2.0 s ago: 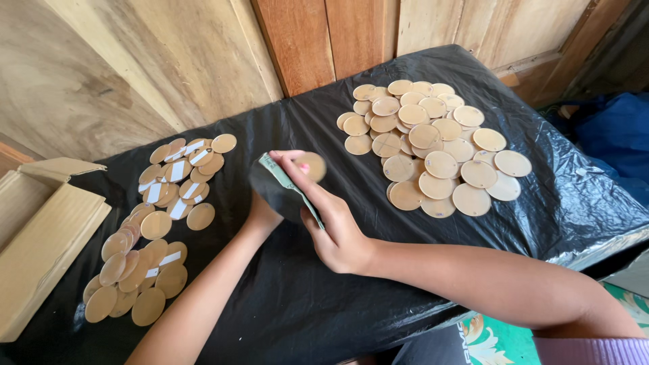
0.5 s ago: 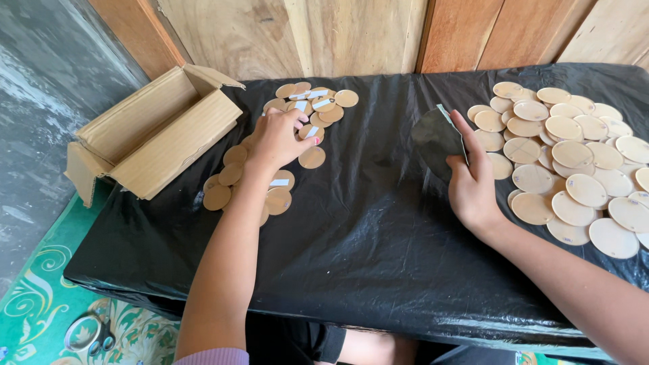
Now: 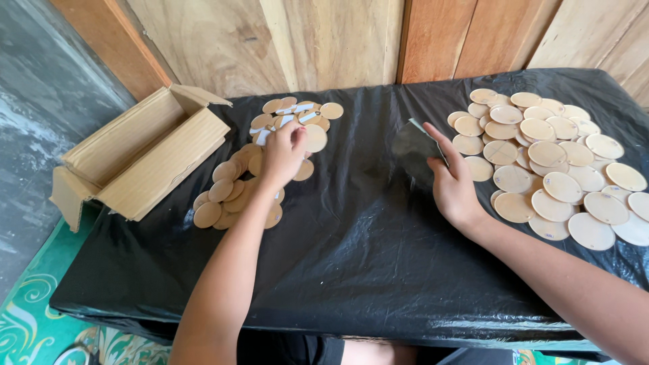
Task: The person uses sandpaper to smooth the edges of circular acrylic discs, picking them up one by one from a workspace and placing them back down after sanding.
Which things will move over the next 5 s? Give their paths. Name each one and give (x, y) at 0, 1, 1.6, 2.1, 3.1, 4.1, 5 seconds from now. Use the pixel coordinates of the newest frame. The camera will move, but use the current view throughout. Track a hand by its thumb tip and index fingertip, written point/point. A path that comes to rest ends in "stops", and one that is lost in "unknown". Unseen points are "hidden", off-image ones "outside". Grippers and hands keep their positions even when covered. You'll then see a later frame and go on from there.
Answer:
folded sandpaper sheet: (418, 150) (410, 142) (418, 141) (412, 144) (408, 146) (388, 162) (392, 161)
tan acrylic disc: (313, 138) (399, 145) (407, 149) (401, 147) (395, 145) (372, 138) (378, 138)
left hand: (305, 131)/(309, 140) (395, 148)/(389, 134) (400, 150)/(394, 137) (394, 148)/(390, 134) (393, 145)/(384, 137) (368, 143)/(361, 139) (376, 140)/(367, 136)
right hand: (434, 163)/(427, 123) (418, 157)/(404, 123) (423, 159)/(412, 123) (420, 162)/(409, 126) (421, 172)/(410, 127) (285, 284)/(275, 249) unknown

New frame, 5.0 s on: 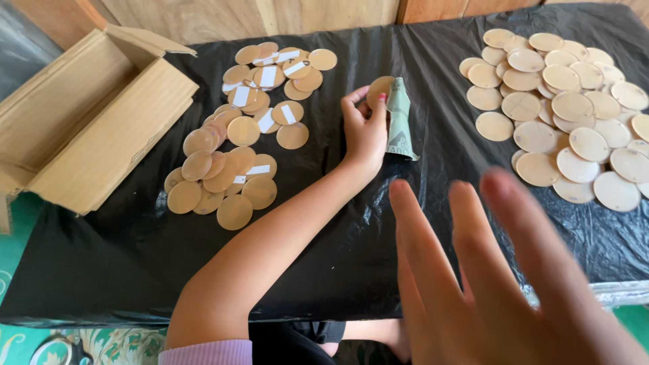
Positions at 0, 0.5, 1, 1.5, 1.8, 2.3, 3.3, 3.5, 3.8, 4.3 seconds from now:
folded sandpaper sheet: (400, 120) (400, 120) (393, 120) (401, 120) (421, 106) (426, 106) (429, 97) (424, 111) (431, 105) (435, 102)
tan acrylic disc: (382, 92) (382, 93) (374, 92) (383, 96) (400, 100) (402, 104) (428, 118) (397, 101) (422, 122) (424, 116)
left hand: (381, 95)/(368, 90) (381, 96)/(368, 91) (371, 96)/(360, 91) (381, 96)/(369, 90) (401, 101)/(387, 89) (400, 103)/(392, 90) (426, 118)/(417, 100) (394, 98)/(386, 86) (422, 118)/(415, 101) (423, 115)/(415, 97)

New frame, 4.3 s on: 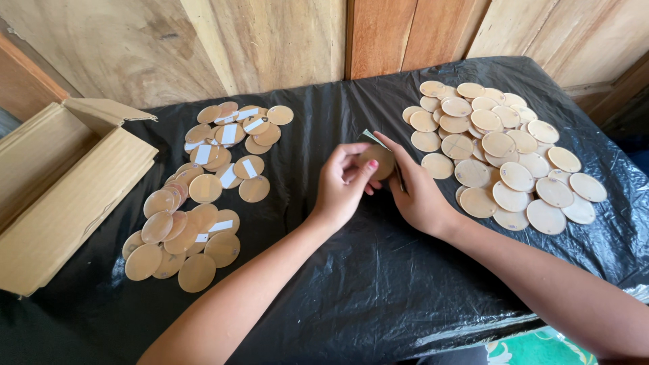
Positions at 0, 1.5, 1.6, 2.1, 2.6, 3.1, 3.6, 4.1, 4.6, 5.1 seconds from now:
folded sandpaper sheet: (384, 150) (377, 156) (374, 161) (379, 156) stops
tan acrylic disc: (377, 162) (369, 165) (356, 159) (368, 165) (375, 170) (380, 172) (372, 167) (374, 168) (377, 170) (379, 172)
left hand: (376, 161)/(368, 145) (365, 160)/(362, 147) (351, 153)/(349, 141) (365, 159)/(363, 145) (371, 163)/(368, 151) (375, 166)/(373, 153) (367, 160)/(364, 147) (371, 162)/(363, 151) (371, 162)/(367, 153) (374, 166)/(369, 156)

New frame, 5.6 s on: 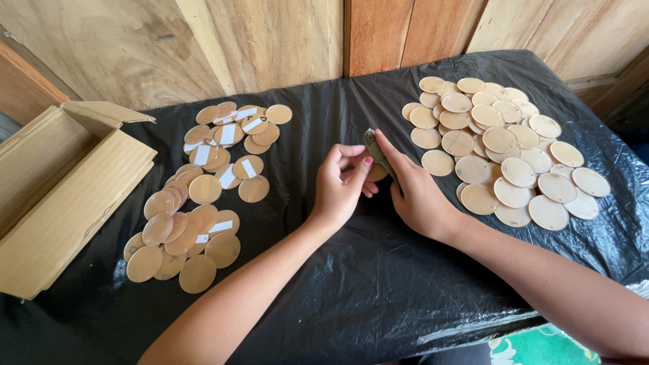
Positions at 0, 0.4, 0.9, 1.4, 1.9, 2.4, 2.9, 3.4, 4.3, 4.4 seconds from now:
folded sandpaper sheet: (378, 153) (377, 162) (371, 169) (374, 159) stops
tan acrylic disc: (372, 165) (361, 160) (352, 154) (358, 157) (363, 161) (360, 160) (367, 165) stops
left hand: (368, 158)/(362, 149) (354, 153)/(353, 146) (342, 148)/(340, 142) (351, 151)/(349, 144) (354, 152)/(355, 146) (352, 152)/(351, 144) (361, 155)/(358, 148) (364, 157)/(361, 149) (357, 152)/(356, 145) (362, 156)/(361, 149)
right hand: (397, 185)/(376, 131) (391, 192)/(375, 135) (381, 197)/(369, 140) (390, 194)/(373, 133) (390, 191)/(374, 133) (388, 193)/(373, 133) (389, 192)/(378, 130) (394, 193)/(379, 136) stops

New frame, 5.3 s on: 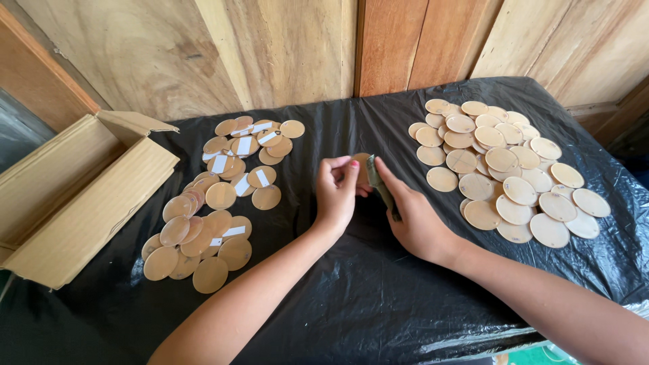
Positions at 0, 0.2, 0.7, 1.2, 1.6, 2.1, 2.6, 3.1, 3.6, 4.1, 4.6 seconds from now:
folded sandpaper sheet: (379, 182) (385, 168) (386, 166) (384, 170) (376, 185) (369, 185) (363, 185) (373, 177) (393, 180) (396, 175) (389, 172)
tan acrylic disc: (361, 169) (381, 181) (384, 184) (376, 179) (355, 168) (460, 161) (546, 183) (553, 186) stops
tan acrylic disc: (220, 196) (220, 196) (220, 196) (220, 196) (220, 196) (220, 196) (220, 196) (220, 196) (220, 196) (225, 196) (259, 172)
left hand: (352, 162)/(349, 159) (375, 172)/(372, 167) (381, 174)/(374, 167) (370, 170)/(368, 164) (348, 161)/(344, 158) (467, 157)/(462, 143) (549, 172)/(559, 166) (523, 178)/(568, 167) (237, 168)/(236, 149) (228, 205)/(231, 179) (265, 177)/(266, 163)
right hand: (392, 210)/(376, 156) (403, 201)/(388, 152) (404, 200)/(387, 149) (400, 202)/(384, 149) (390, 214)/(374, 159) (380, 188)/(370, 182) (373, 198)/(366, 163) (377, 195)/(378, 160) (402, 194)/(396, 164) (406, 186)/(395, 157) (403, 187)/(388, 146)

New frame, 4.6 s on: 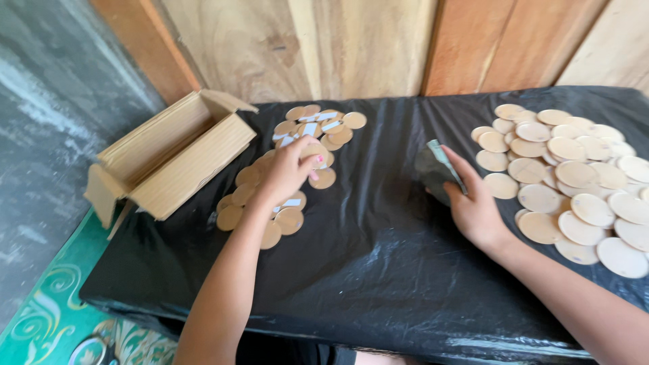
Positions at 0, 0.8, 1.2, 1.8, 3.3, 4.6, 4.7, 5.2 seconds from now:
tan acrylic disc: (314, 155) (420, 153) (413, 153) (418, 162) (429, 168) (430, 171) (424, 167) (425, 170)
left hand: (319, 159)/(322, 148) (417, 154)/(414, 139) (409, 152)/(406, 141) (416, 157)/(414, 146) (423, 162)/(423, 151) (430, 166)/(426, 152) (423, 161)/(421, 150) (421, 163)/(420, 151)
right hand: (449, 187)/(440, 145) (447, 183)/(437, 136) (445, 193)/(432, 145) (450, 195)/(438, 145) (435, 189)/(443, 142) (447, 193)/(445, 143) stops

